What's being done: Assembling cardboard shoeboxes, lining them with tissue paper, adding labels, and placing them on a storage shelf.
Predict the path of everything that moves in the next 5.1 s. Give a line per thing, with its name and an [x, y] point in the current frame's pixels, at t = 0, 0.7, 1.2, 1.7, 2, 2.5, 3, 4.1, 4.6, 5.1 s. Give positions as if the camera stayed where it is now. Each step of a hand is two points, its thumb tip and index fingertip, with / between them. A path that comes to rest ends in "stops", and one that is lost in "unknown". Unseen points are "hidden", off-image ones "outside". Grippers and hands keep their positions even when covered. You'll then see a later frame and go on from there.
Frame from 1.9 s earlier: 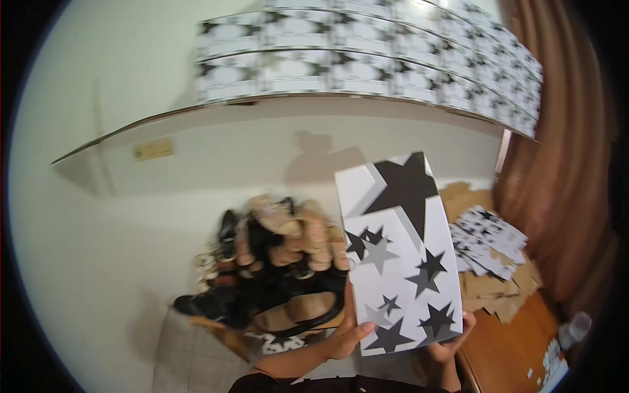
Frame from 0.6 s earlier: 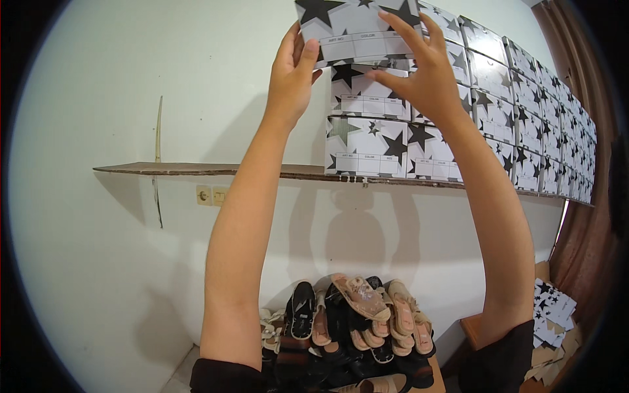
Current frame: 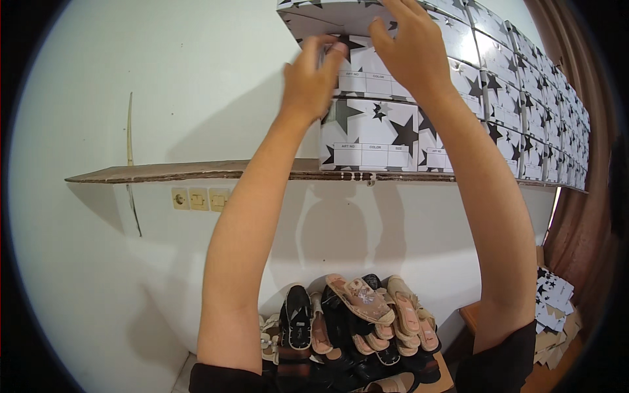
assembled star-patterned shoebox: [336, 14] [365, 22] [365, 22] hidden hidden hidden hidden hidden hidden hidden
left hand: [338, 52]/[331, 42] [340, 65]/[310, 53] [347, 312]/[369, 287] [435, 381]/[436, 373] [505, 372]/[507, 368] [524, 343]/[529, 328] [532, 336]/[538, 328] [578, 300]/[576, 301] unknown
right hand: [383, 23]/outside [381, 51]/[398, 34] [431, 321]/[437, 308] [501, 364]/[507, 356] [531, 361]/[535, 354] [539, 340]/[549, 329] [536, 345]/[546, 334] unknown

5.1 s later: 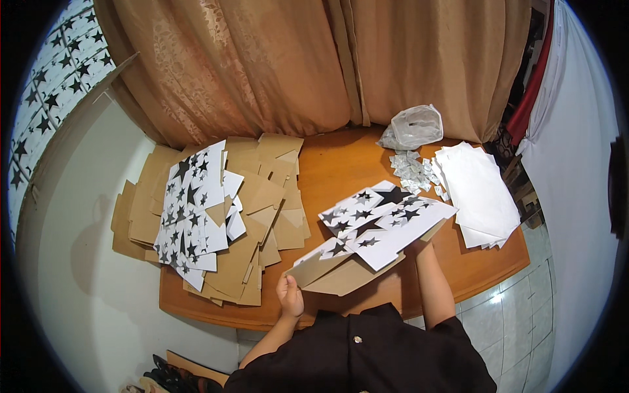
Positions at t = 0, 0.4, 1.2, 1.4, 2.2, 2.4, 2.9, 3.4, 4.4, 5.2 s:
star-patterned folding shoebox blank: [369, 236] [365, 232] [357, 213] [346, 222] [355, 269] [356, 269] [358, 269] [357, 254] [340, 242] [354, 279]
left hand: [285, 276]/[298, 271] [309, 257]/[312, 253] [282, 197]/[290, 206] [279, 207]/[289, 212] [276, 225]/[295, 235] [280, 227]/[296, 235] [279, 280]/[293, 284] [302, 245]/[312, 251] [303, 245]/[309, 248] [297, 257]/[302, 259]
right hand: [415, 213]/[408, 203] [427, 212]/[413, 204] [443, 200]/[413, 188] [410, 192]/[387, 191] [415, 232]/[405, 227] [412, 233]/[404, 228] [415, 235]/[410, 233] [409, 236]/[405, 237] [400, 241]/[389, 239] [409, 260]/[401, 261]

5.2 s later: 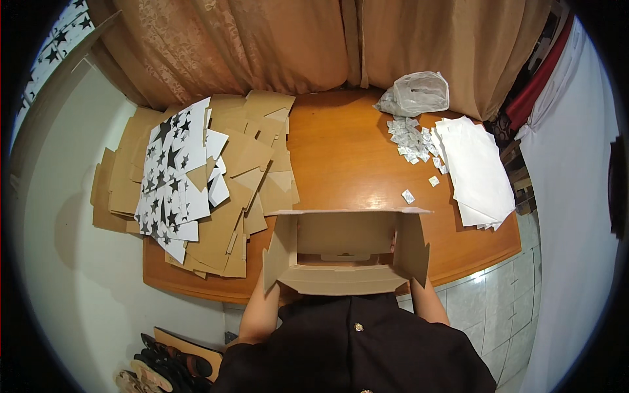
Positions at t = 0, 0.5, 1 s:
star-patterned folding shoebox blank: [347, 251] [343, 221] [344, 220]
left hand: [286, 223]/[291, 224] [276, 212]/[282, 213] [264, 218]/[262, 211]
right hand: [406, 234]/[397, 234] [402, 207]/[405, 207] [401, 236]/[406, 215]

